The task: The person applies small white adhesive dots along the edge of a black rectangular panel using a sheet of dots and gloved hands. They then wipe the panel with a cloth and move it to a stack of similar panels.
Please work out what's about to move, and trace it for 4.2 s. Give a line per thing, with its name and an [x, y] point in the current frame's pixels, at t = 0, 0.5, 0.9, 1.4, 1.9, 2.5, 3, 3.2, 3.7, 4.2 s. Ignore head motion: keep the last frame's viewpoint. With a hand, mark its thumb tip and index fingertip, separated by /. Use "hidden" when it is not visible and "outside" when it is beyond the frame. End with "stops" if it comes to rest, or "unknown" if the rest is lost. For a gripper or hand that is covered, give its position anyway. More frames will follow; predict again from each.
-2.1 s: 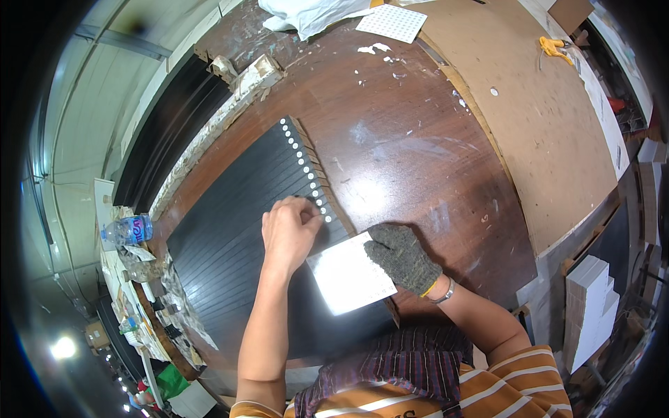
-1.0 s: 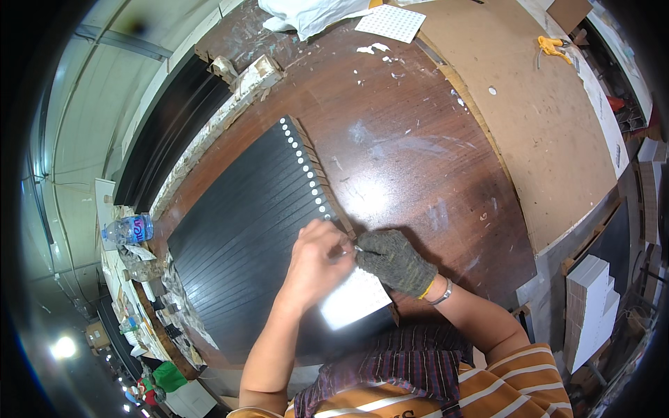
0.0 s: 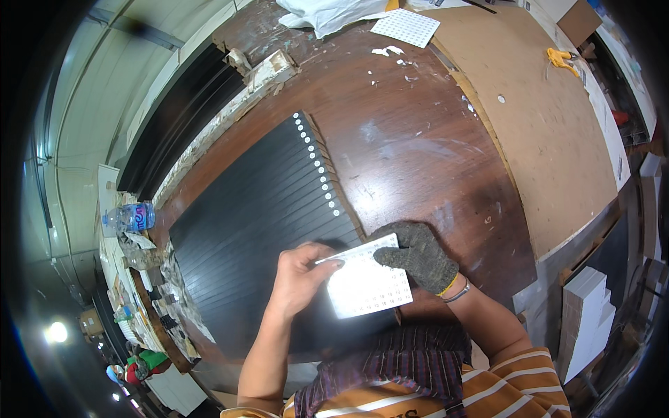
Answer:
white sheet of adhesive dots: [366, 277] [372, 278] [376, 278] [376, 277] [382, 272] [378, 275] [385, 272] stops
left hand: [342, 264]/[336, 261] [348, 260]/[341, 249] [331, 255]/[331, 249] [333, 257]/[331, 251] [337, 250]/[335, 245] [343, 251]/[343, 246] [332, 234]/[328, 233] [334, 224]/[331, 223] [335, 244]/[336, 240] [335, 248]/[332, 246]
right hand: [379, 256]/[376, 247] [381, 261]/[377, 251] [384, 264]/[377, 253] [379, 264]/[376, 256] [389, 252]/[384, 248] [381, 259]/[383, 249] [389, 248]/[392, 245] [389, 251]/[392, 246] [390, 253]/[386, 247] [390, 246]/[392, 244]

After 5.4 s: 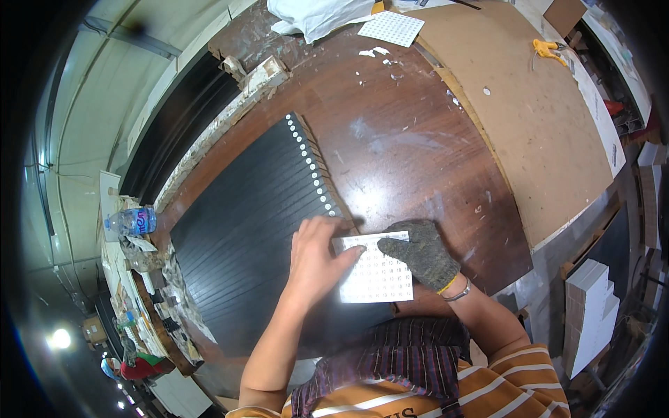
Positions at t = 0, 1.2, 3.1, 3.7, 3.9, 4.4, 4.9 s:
white sheet of adhesive dots: [374, 268] [345, 231] [357, 257] [366, 264] [366, 269] [378, 286] [377, 284]
left hand: [349, 245]/[343, 229] [324, 262]/[322, 247] [332, 275]/[320, 262] [356, 275]/[349, 262] [359, 277]/[354, 265] [361, 283]/[356, 277] [365, 278]/[356, 270]
right hand: [382, 250]/[379, 243] [383, 238]/[379, 206] [381, 248]/[380, 238] [383, 258]/[379, 250] [380, 264]/[378, 257] [380, 275]/[381, 263] [380, 266]/[379, 255]

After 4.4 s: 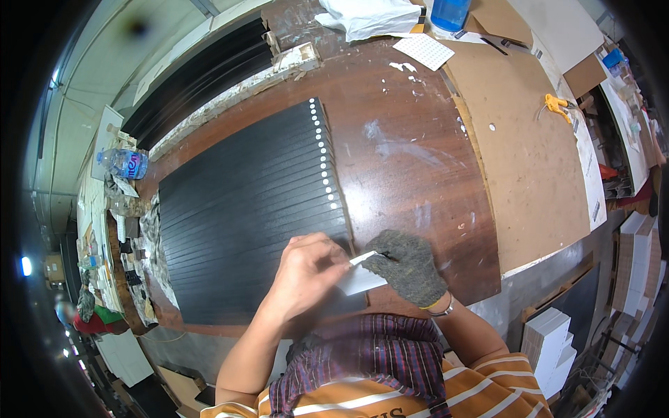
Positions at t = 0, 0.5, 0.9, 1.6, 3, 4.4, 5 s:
left hand: [344, 267]/[341, 260] [349, 263]/[342, 254] [349, 262]/[346, 253] [347, 262]/[341, 258] [350, 250]/[346, 241] [343, 255]/[340, 250] [328, 224]/[326, 222]
right hand: [364, 263]/[367, 252] [365, 256]/[366, 246] [366, 258]/[364, 249] [366, 266]/[360, 258] [372, 250]/[374, 240] [366, 267]/[361, 256] [375, 249]/[380, 257]

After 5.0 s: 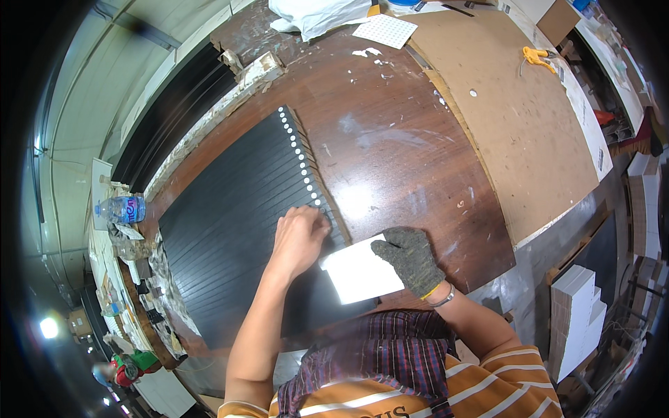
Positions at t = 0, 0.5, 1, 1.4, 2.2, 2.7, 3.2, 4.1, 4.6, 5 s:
white sheet of adhesive dots: [364, 270] [364, 269] [364, 269] [363, 266] [367, 257] [367, 264] [366, 261] [367, 269] [378, 267] [375, 264]
left hand: [323, 229]/[321, 227] [322, 227]/[318, 224] [323, 227]/[322, 225] [321, 224]/[313, 220] [337, 253]/[336, 241] [335, 256]/[333, 253] [338, 252]/[332, 245] [333, 257]/[332, 253] [326, 237]/[320, 233] [335, 251]/[332, 244]
right hand: [374, 245]/[382, 252] [374, 244]/[385, 251] [374, 244]/[384, 251] [374, 242]/[383, 249] [381, 247]/[375, 239] [376, 252]/[374, 241] [373, 252]/[373, 241] [372, 255]/[372, 246] [386, 247]/[387, 243] [385, 252]/[383, 243]

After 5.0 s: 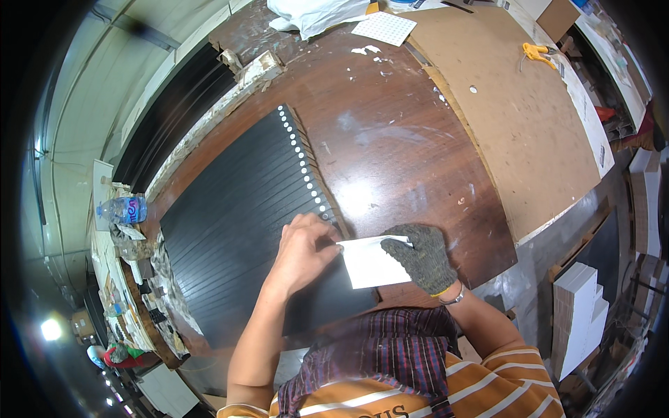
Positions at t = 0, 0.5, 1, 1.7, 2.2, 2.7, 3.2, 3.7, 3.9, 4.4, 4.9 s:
white sheet of adhesive dots: [375, 261] [374, 264] [374, 264] [383, 264] [385, 264] [370, 216] [362, 270] [361, 273] [363, 273] [367, 279] [385, 287]
left hand: [335, 249]/[333, 241] [335, 254]/[335, 246] [334, 253]/[330, 245] [327, 250]/[325, 246] [327, 239]/[320, 235] [353, 257]/[351, 245] [342, 260]/[335, 244] [340, 260]/[336, 252] [332, 257]/[328, 238] [333, 263]/[330, 259] [333, 252]/[327, 249]
right hand: [385, 249]/[383, 240] [383, 255]/[382, 246] [383, 254]/[379, 248] [392, 248]/[394, 241] [393, 244]/[397, 238] [361, 271]/[374, 221] [377, 259]/[376, 239] [374, 256]/[377, 246] [376, 255]/[380, 246] [376, 264]/[379, 254] [396, 269]/[400, 267]

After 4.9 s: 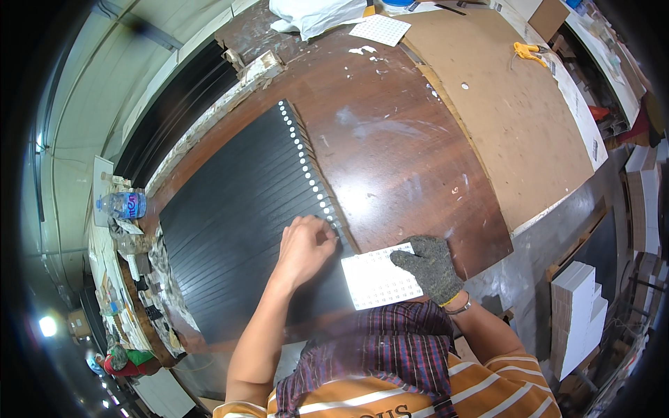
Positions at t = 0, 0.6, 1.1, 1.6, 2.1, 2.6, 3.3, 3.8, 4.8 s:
white sheet of adhesive dots: [382, 276] [377, 271] [380, 277] [384, 279] [382, 289] [372, 297] [362, 315] [351, 315] [356, 308]
left hand: [330, 242]/[324, 239] [339, 254]/[336, 248] [338, 258]/[332, 257] [328, 243]/[324, 241] [359, 271]/[356, 266] [336, 256]/[329, 253] [349, 286]/[349, 276] [340, 295]/[338, 289] [348, 283]/[347, 275]
right hand: [392, 258]/[397, 256] [386, 256]/[392, 252] [389, 262]/[394, 256] [396, 265]/[401, 260] [388, 274]/[392, 265] [387, 287]/[386, 280] [374, 306]/[384, 303] [360, 302]/[369, 297] [366, 294]/[374, 291]

